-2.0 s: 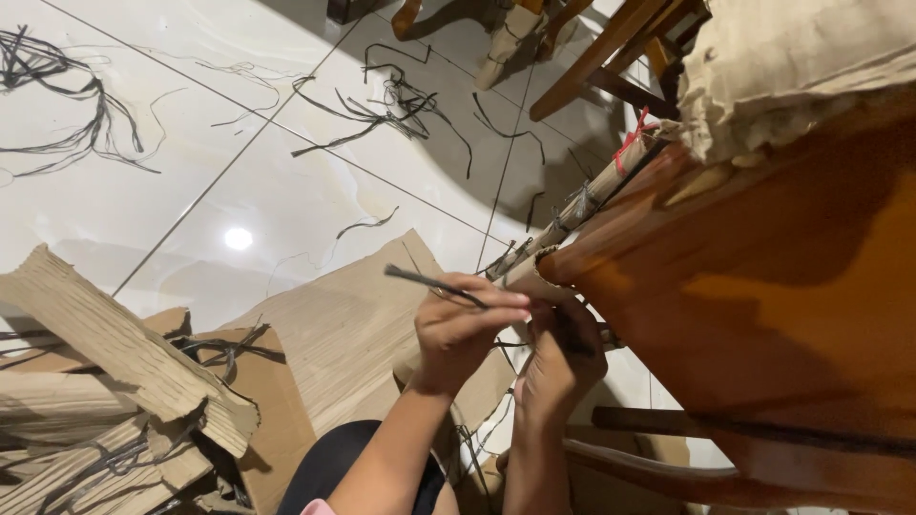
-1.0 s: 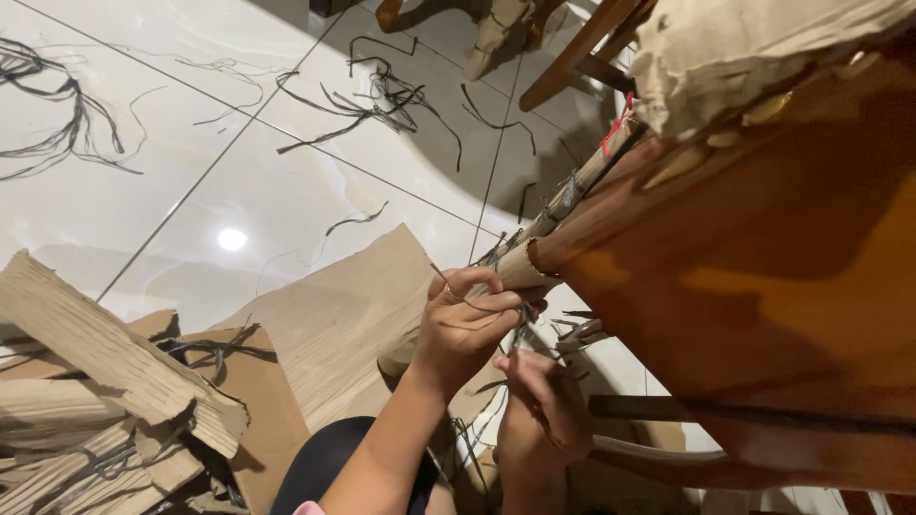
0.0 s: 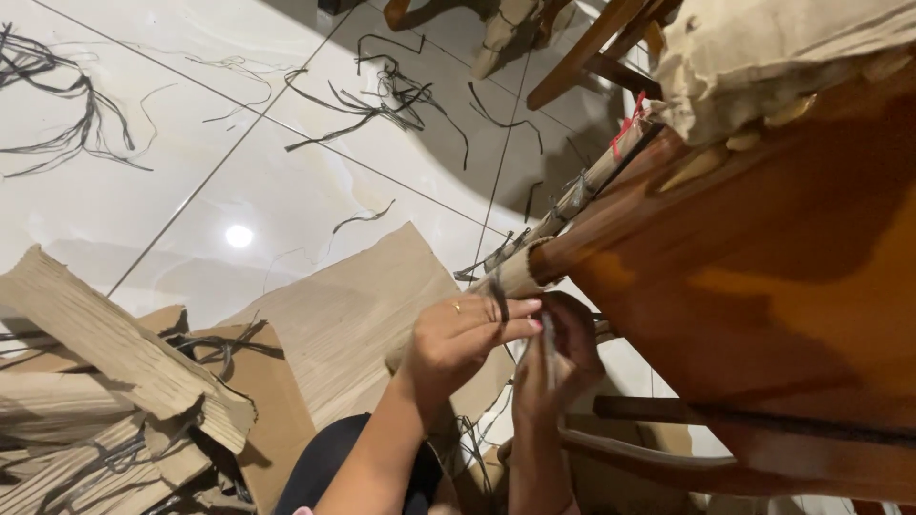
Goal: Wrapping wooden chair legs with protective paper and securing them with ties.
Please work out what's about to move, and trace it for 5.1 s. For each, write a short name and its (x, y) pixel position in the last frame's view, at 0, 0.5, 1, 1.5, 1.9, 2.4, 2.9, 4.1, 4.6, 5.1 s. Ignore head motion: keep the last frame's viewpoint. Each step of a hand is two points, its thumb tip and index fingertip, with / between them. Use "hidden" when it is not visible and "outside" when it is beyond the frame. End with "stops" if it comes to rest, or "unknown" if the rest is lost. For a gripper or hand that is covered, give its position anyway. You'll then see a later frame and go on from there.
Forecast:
dark gray plastic tie: (504, 303) (522, 304) (533, 309) (548, 326) (554, 327) (543, 331) (522, 305) (539, 314) (541, 290) (537, 294)
left hand: (518, 327)/(534, 329) (551, 374)/(550, 380) (507, 315)/(517, 298) (529, 316)/(533, 313) (534, 342)/(551, 324) (543, 328)/(549, 324) (531, 329)/(534, 344) (533, 339)/(516, 332) (500, 281)/(489, 284) (494, 272)/(489, 276)
right hand: (540, 321)/(548, 299) (528, 349)/(533, 309) (535, 338)/(540, 332) (541, 352)/(549, 354) (537, 341)/(537, 343) (553, 352)/(552, 325) (549, 324)/(553, 316) (577, 333)/(554, 318) (594, 329)/(580, 313) (567, 344)/(541, 362)

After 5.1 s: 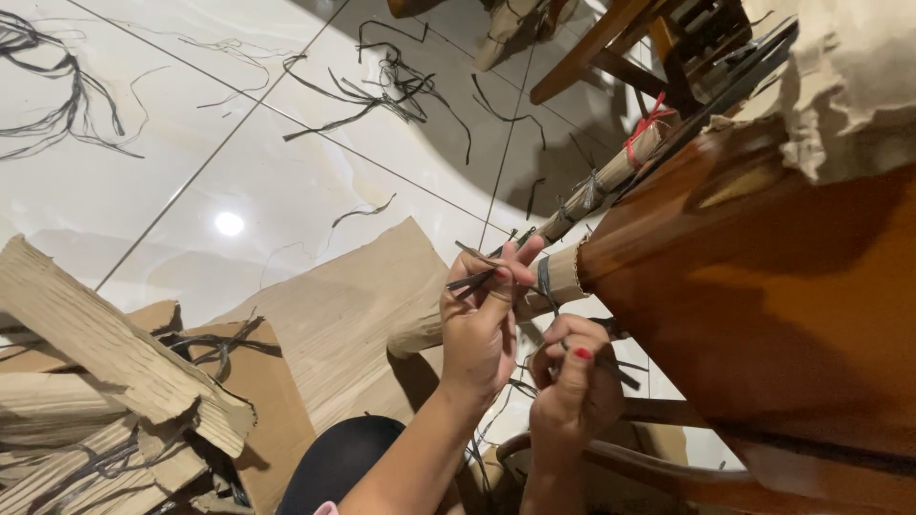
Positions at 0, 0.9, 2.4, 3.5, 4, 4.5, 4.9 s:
left hand: (505, 272)/(499, 275) (542, 305)/(539, 286) (542, 304)/(538, 296) (532, 310)/(551, 254) (539, 298)/(546, 269) (536, 307)/(529, 280) (538, 305)/(529, 273)
right hand: (578, 347)/(550, 363) (586, 308)/(567, 305) (549, 336)/(542, 334) (554, 305)/(565, 295) (544, 307)/(557, 304) (552, 305)/(563, 294) (537, 312)/(550, 291)

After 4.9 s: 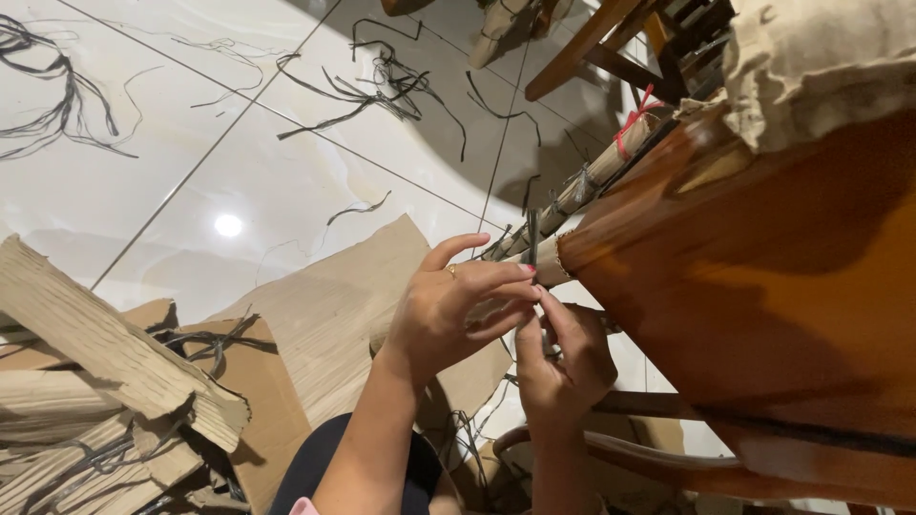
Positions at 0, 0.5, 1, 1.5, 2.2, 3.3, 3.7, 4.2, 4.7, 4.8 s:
dark gray plastic tie: hidden hidden hidden hidden hidden hidden (469, 381) (487, 344) (466, 356) (468, 355)
left hand: (531, 306)/(520, 274) (527, 313)/(519, 253) (523, 307)/(509, 229) (517, 291)/(498, 237) (458, 253)/(457, 233) (466, 385)/(457, 388) (462, 400)/(451, 377) (452, 334)/(450, 358) (449, 341)/(448, 365) (447, 342)/(447, 366)
right hand: (530, 313)/(543, 292) (543, 316)/(545, 303) (529, 318)/(530, 305) (561, 321)/(557, 308) (562, 327)/(569, 311) (457, 409)/(459, 413) (485, 377)/(485, 377) (529, 377)/(533, 361) (520, 383)/(479, 365) (523, 376)/(479, 376)

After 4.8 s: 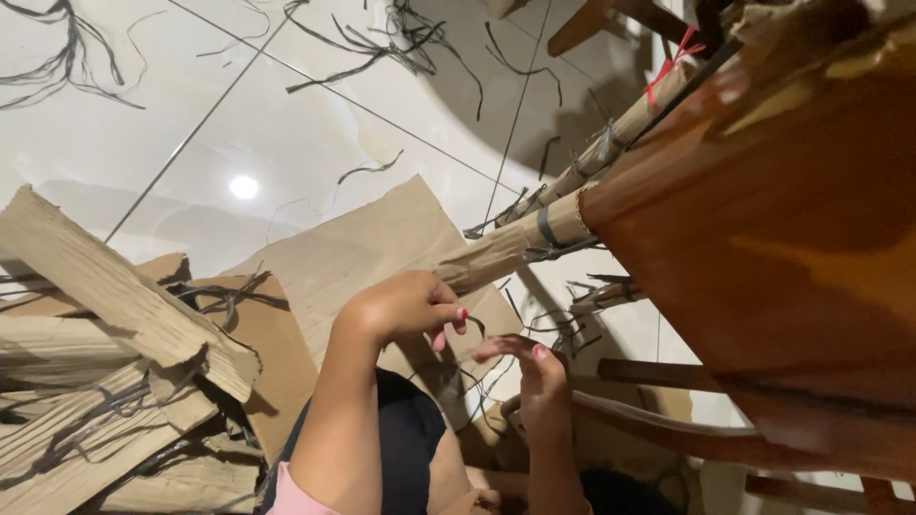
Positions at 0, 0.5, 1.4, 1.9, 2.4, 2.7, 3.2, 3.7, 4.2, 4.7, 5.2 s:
dark gray plastic tie: (479, 326) (488, 335) (545, 279) (539, 294) (552, 281) (537, 284) hidden hidden hidden (433, 245) (469, 288)
left hand: (459, 313)/(458, 336) (470, 313)/(473, 334) (467, 275)/(488, 241) (478, 281)/(490, 250) (486, 293)/(499, 258) (510, 288)/(504, 256) (511, 288)/(509, 255) (473, 289)/(498, 242) (496, 260)/(503, 272) (466, 247)/(484, 247) (488, 299)/(465, 309)
right hand: (535, 350)/(490, 347) (494, 349)/(496, 327) (533, 292)/(529, 280) (515, 275)/(526, 279) (513, 273)/(536, 283) (542, 287)/(526, 282) (526, 271)/(536, 267) (491, 291)/(509, 270) (488, 278)/(504, 257) (489, 274)/(501, 270) (487, 275)/(502, 279)

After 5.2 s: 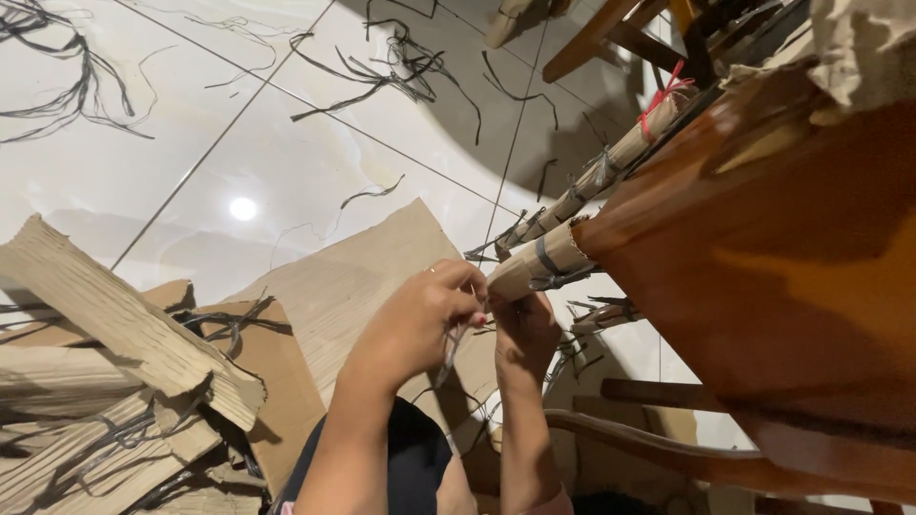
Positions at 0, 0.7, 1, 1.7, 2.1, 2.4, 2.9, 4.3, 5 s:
dark gray plastic tie: (469, 308) (509, 310) (502, 312) (501, 318) (496, 314) (507, 316) (509, 333) (496, 332) (484, 303)
left hand: (489, 320)/(466, 330) (497, 312)/(501, 327) (487, 320)/(502, 316) (500, 324)/(503, 328) (509, 313)/(496, 322) (503, 312)/(500, 319) (502, 325)/(503, 330) (480, 338)/(488, 337) (471, 268)/(474, 273)
right hand: (486, 294)/(501, 297) (515, 310)/(520, 298) (517, 343)/(513, 324) (511, 358)/(541, 320) (512, 320)/(511, 300) (515, 330)/(518, 312) (505, 336)/(505, 316) (525, 320)/(508, 325) (492, 344)/(476, 352)

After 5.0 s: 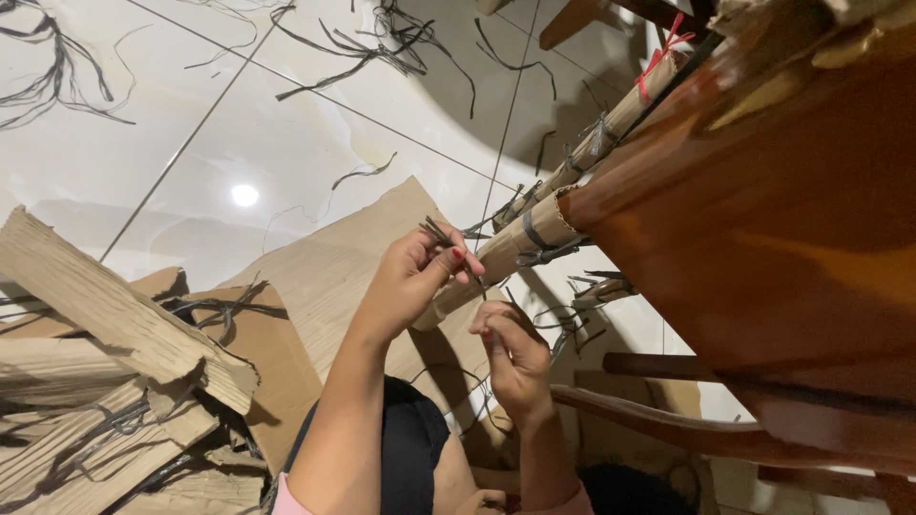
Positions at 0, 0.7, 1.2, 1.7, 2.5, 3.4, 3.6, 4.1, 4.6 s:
dark gray plastic tie: (478, 283) (499, 284) (506, 291) (504, 298) (498, 292) (500, 292) (501, 292) (504, 295) (503, 285)
left hand: (462, 247)/(466, 252) (479, 285)/(474, 285) (490, 298)/(487, 289) (493, 300)/(493, 294) (492, 304)/(494, 288) (493, 303)/(495, 287) (494, 304)/(496, 290) (497, 298)/(494, 293) (496, 293)/(495, 290)
right hand: (488, 326)/(471, 333) (520, 304)/(506, 304) (514, 328)/(508, 328) (451, 358)/(443, 344) (508, 308)/(507, 297) (504, 298)/(508, 300) (509, 301)/(513, 301) (519, 295)/(513, 288) (506, 303)/(510, 291)

